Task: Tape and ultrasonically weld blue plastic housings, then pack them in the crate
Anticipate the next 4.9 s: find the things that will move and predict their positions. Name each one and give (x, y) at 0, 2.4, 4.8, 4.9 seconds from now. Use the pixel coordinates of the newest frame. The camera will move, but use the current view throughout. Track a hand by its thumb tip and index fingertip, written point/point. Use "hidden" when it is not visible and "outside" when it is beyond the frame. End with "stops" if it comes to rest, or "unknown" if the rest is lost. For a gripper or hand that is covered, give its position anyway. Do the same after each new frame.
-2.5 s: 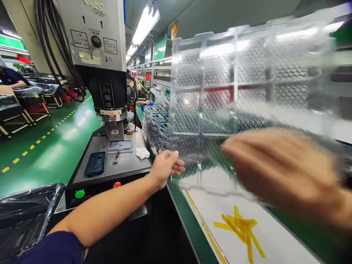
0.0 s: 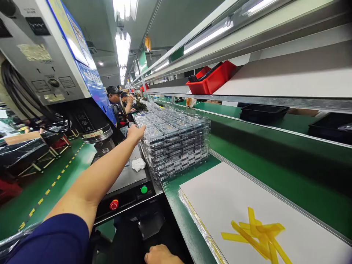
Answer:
right hand: outside/(146, 263) outside unknown

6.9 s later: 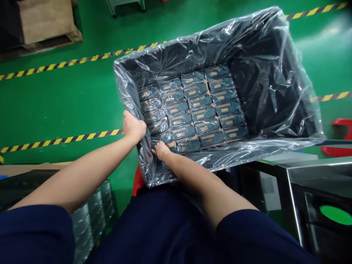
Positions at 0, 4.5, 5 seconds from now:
plastic-wrapped layer of blue housings: (191, 111) (197, 116) (196, 117)
left hand: (139, 122)/(130, 114) (155, 119)/(155, 122) unknown

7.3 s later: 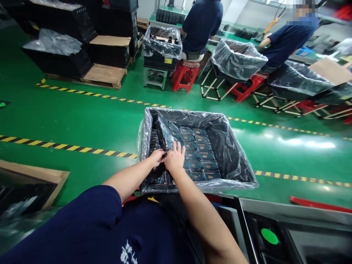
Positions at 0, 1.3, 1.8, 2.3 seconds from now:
brown cardboard divider sheet: hidden (172, 155) (169, 149) (164, 146)
right hand: (167, 155)/(169, 152) (180, 148)/(181, 147) (182, 147)/(182, 146) (185, 146)/(185, 147)

